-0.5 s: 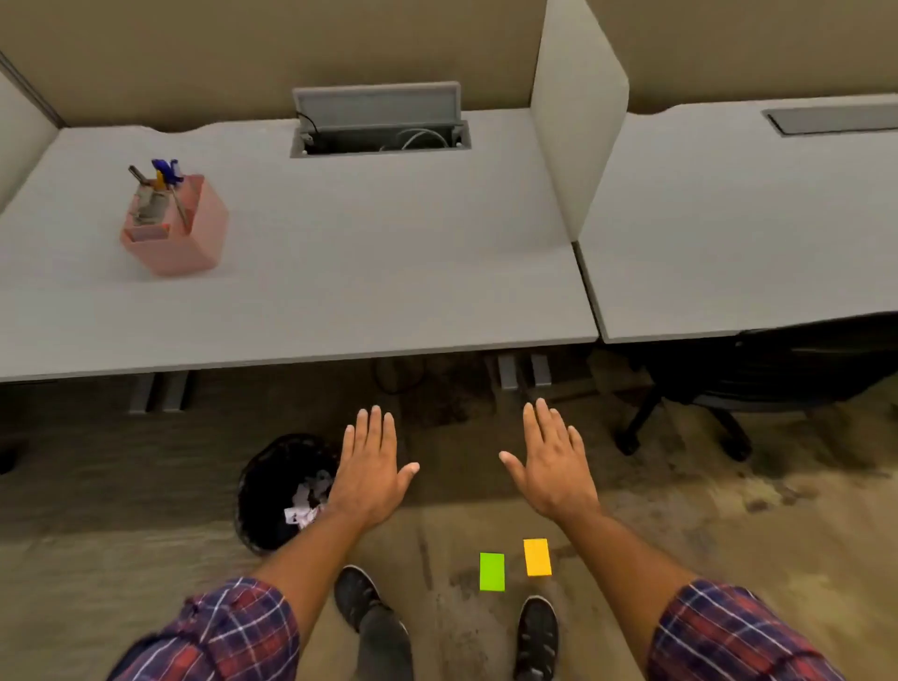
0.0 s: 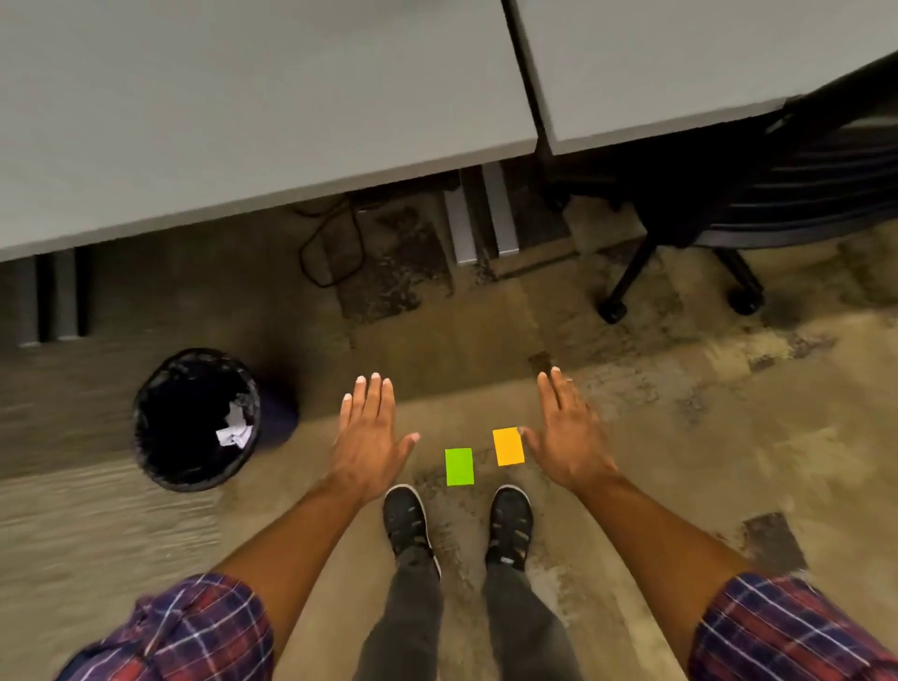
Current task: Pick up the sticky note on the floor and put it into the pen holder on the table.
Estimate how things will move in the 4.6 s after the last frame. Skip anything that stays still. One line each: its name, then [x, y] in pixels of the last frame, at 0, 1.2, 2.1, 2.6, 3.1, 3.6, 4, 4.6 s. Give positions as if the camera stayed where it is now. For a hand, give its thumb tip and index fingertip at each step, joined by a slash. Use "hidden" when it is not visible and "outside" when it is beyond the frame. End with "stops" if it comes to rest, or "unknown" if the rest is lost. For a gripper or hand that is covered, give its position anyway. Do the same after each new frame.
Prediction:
green sticky note pad: [460, 466] [460, 466] [456, 441] [422, 385] [373, 337] [217, 283] outside outside
orange sticky note pad: [508, 447] [508, 447] [494, 426] [443, 386] [400, 323] [191, 268] hidden hidden
left hand: [418, 431]/[385, 380] [454, 469]/[452, 449] [436, 435]/[440, 433] [394, 393]/[394, 388] [339, 353]/[331, 332] [149, 305]/[154, 302] outside outside
right hand: [522, 429]/[545, 377] [512, 463]/[512, 432] [512, 424]/[511, 427] [462, 390]/[451, 390] [425, 334]/[401, 337] [277, 271]/[245, 257] outside outside

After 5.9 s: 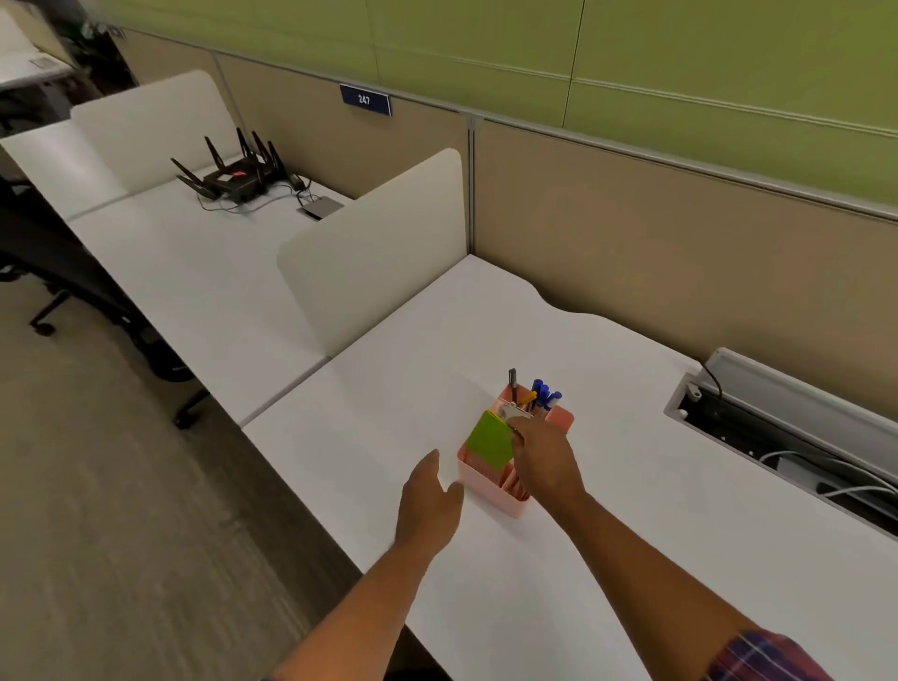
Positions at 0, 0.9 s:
green sticky note pad: [491, 441] [486, 462]
left hand: [456, 482]/[434, 450] [492, 512]/[477, 457]
right hand: [521, 432]/[507, 436] [488, 474]/[492, 451]

